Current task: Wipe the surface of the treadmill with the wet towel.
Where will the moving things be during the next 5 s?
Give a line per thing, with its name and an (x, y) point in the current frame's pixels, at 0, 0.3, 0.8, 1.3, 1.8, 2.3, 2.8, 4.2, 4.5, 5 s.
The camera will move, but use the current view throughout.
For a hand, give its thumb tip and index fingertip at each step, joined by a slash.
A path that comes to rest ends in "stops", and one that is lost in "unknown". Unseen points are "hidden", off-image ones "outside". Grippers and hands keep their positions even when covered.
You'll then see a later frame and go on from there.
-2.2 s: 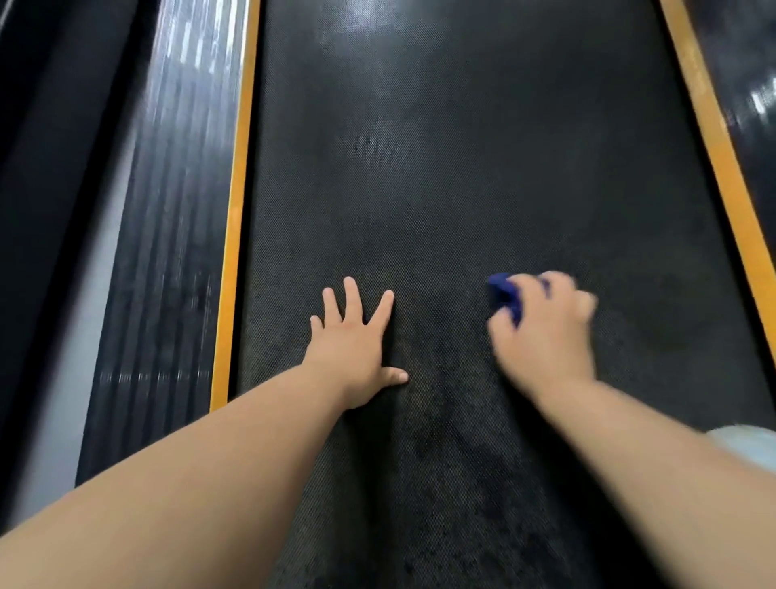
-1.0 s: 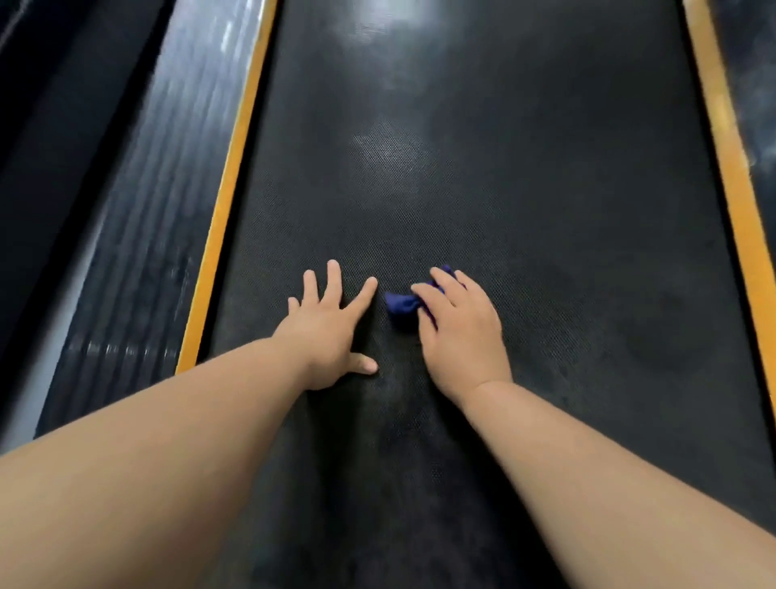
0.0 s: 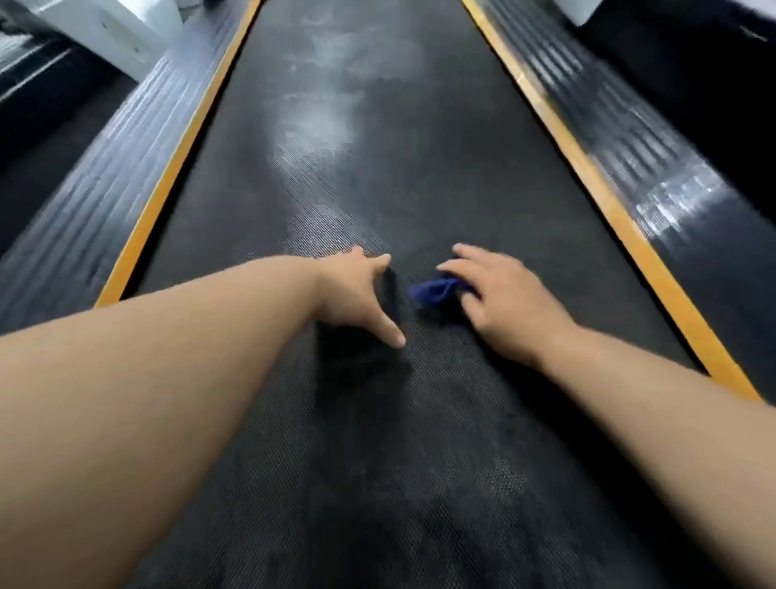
blue towel: (439, 291) (439, 285) (488, 300) (545, 286) (578, 265) (533, 249) (517, 214) (523, 241) (595, 252) (618, 264)
left hand: (402, 344)/(390, 248) (424, 354)/(412, 247) (459, 349)/(444, 249) (469, 349)/(441, 253) (520, 343)/(478, 251) (511, 341)/(479, 250) (476, 326)/(448, 231) (444, 326)/(424, 238) (577, 324)/(564, 217) (615, 268)/(630, 239)
right hand: (463, 292)/(441, 267) (459, 294)/(439, 267) (507, 298)/(484, 274) (578, 309)/(557, 263) (613, 280)/(580, 258) (547, 262)/(536, 243) (539, 220)/(530, 201) (539, 269)/(525, 237) (640, 289)/(608, 212) (719, 301)/(707, 250)

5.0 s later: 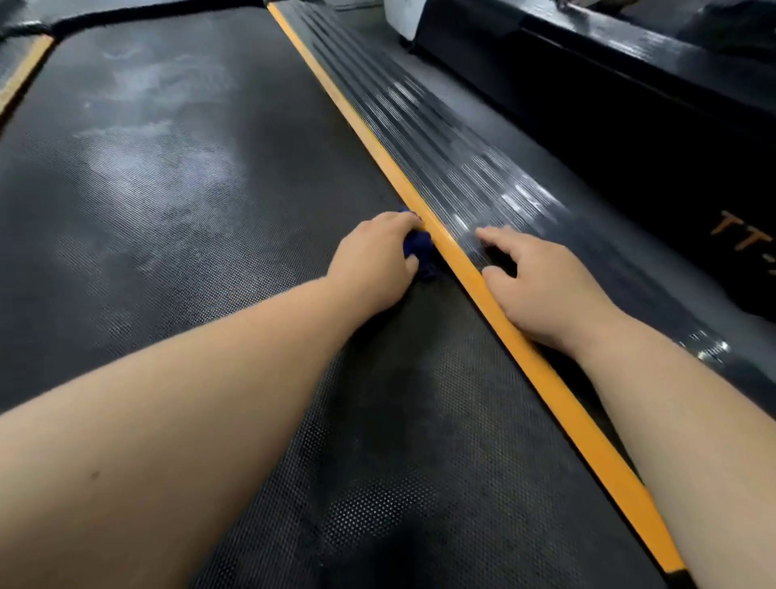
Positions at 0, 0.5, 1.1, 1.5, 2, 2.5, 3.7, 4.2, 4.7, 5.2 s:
blue towel: (417, 247) (402, 231) (431, 275) (440, 288) (489, 363) (441, 281) (467, 420) (453, 447) (353, 481) (240, 544)
left hand: (413, 251)/(422, 221) (403, 235)/(398, 219) (442, 280)/(443, 264) (451, 295)/(452, 276) (515, 373)/(490, 341) (439, 302)/(419, 270) (372, 436)/(404, 373) (289, 543)/(204, 417) (271, 544)/(212, 419) outside/(85, 458)
right hand: (490, 262)/(474, 217) (502, 274)/(475, 242) (537, 292)/(509, 260) (539, 289)/(514, 264) (564, 345)/(529, 300) (561, 344)/(531, 302) (437, 485)/(416, 399) (443, 485)/(417, 415) (344, 519)/(338, 456) outside/(220, 544)

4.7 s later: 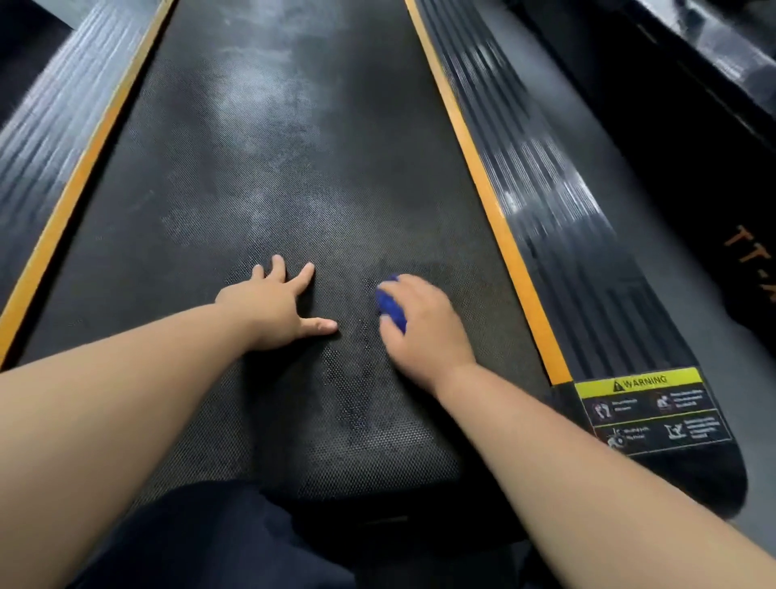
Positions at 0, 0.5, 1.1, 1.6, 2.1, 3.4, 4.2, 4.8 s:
blue towel: (392, 305) (325, 319) (349, 265) (312, 254) (249, 292) (130, 354) (38, 353) (17, 394)
left hand: (340, 324)/(312, 259) (261, 336)/(241, 261) (198, 358)/(186, 274) (146, 361)/(137, 276) (131, 357)/(127, 280) (27, 345)/outside outside outside
right hand: (384, 319)/(385, 292) (324, 340)/(312, 319) (357, 278)/(341, 268) (320, 259)/(302, 252) (250, 329)/(243, 301) (143, 370)/(131, 346) (43, 356)/(36, 336) (6, 396)/outside

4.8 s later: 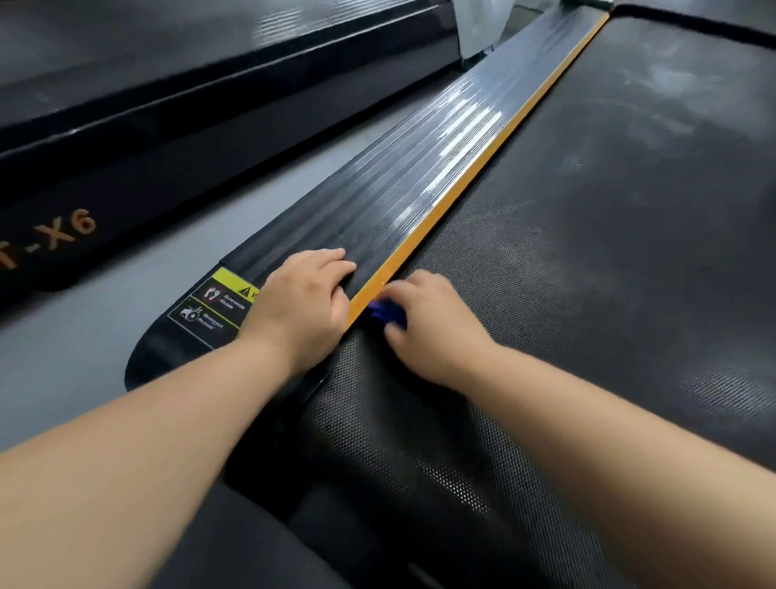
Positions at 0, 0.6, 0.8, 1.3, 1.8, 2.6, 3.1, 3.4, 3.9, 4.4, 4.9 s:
blue towel: (388, 311) (395, 298) (390, 304) (355, 347) (355, 370) (329, 399) (386, 398) (331, 407) (428, 425) (430, 391) (385, 430)
left hand: (339, 287)/(348, 265) (297, 307)/(320, 291) (289, 319)/(310, 292) (292, 328)/(310, 294) (289, 328)/(309, 293) (280, 331)/(316, 310) (266, 344)/(302, 310) (264, 359)/(303, 322) (337, 372)/(365, 334) (344, 369)/(367, 333) (330, 374)/(364, 333)
right hand: (386, 309)/(377, 288) (390, 307)/(395, 288) (381, 328)/(383, 282) (357, 363)/(360, 341) (362, 382)/(364, 361) (334, 411)/(338, 378) (374, 425)/(380, 390) (329, 435)/(332, 404) (435, 451)/(433, 413) (434, 403)/(441, 373) (392, 455)/(395, 415)

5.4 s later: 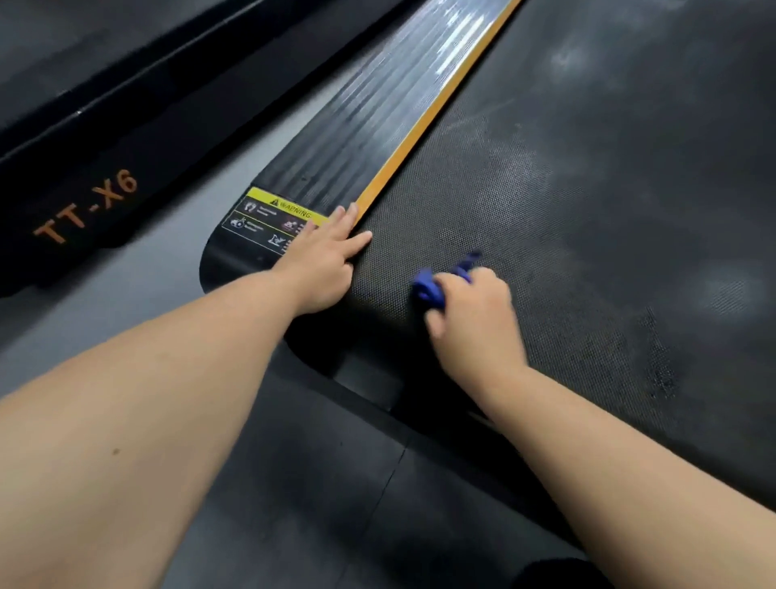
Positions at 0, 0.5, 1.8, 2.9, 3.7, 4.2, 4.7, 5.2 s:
blue towel: (436, 287) (502, 271) (536, 314) (578, 363) (644, 306) (712, 398) (745, 425) outside
left hand: (347, 257)/(370, 220) (382, 245)/(400, 216) (545, 341)/(535, 312) (589, 384)/(578, 349) (652, 321)/(641, 290) (718, 407)/(705, 371) (758, 438)/(750, 399) (772, 477)/(773, 441)
right hand: (434, 306)/(439, 291) (502, 293)/(509, 281) (640, 399)/(663, 353) (718, 425)/(740, 392) outside outside outside outside

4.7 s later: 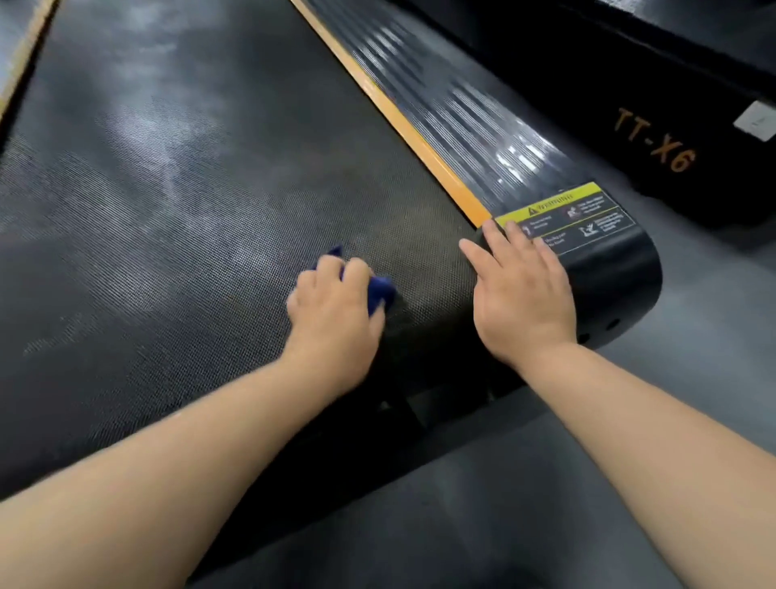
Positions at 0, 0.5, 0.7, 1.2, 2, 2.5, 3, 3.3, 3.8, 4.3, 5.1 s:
blue towel: (370, 288) (403, 294) (402, 245) (441, 238) (439, 210) (421, 186) (410, 157) (456, 228) (430, 221) (414, 214) (461, 253)
left hand: (379, 290)/(359, 269) (404, 306)/(388, 283) (408, 251)/(390, 229) (444, 236)/(429, 216) (447, 220)/(440, 197) (422, 196)/(428, 176) (418, 163)/(421, 157) (470, 243)/(466, 232) (441, 229)/(443, 214) (434, 220)/(439, 207) (465, 269)/(474, 237)
right hand: (485, 275)/(470, 239) (500, 266)/(479, 220) (497, 263)/(497, 220) (521, 257)/(524, 222) (528, 222)/(531, 200) (500, 203)/(493, 189) (513, 199)/(497, 179) (556, 215)/(534, 198) (555, 238)/(535, 225) (556, 240)/(540, 228) (549, 242)/(536, 228)

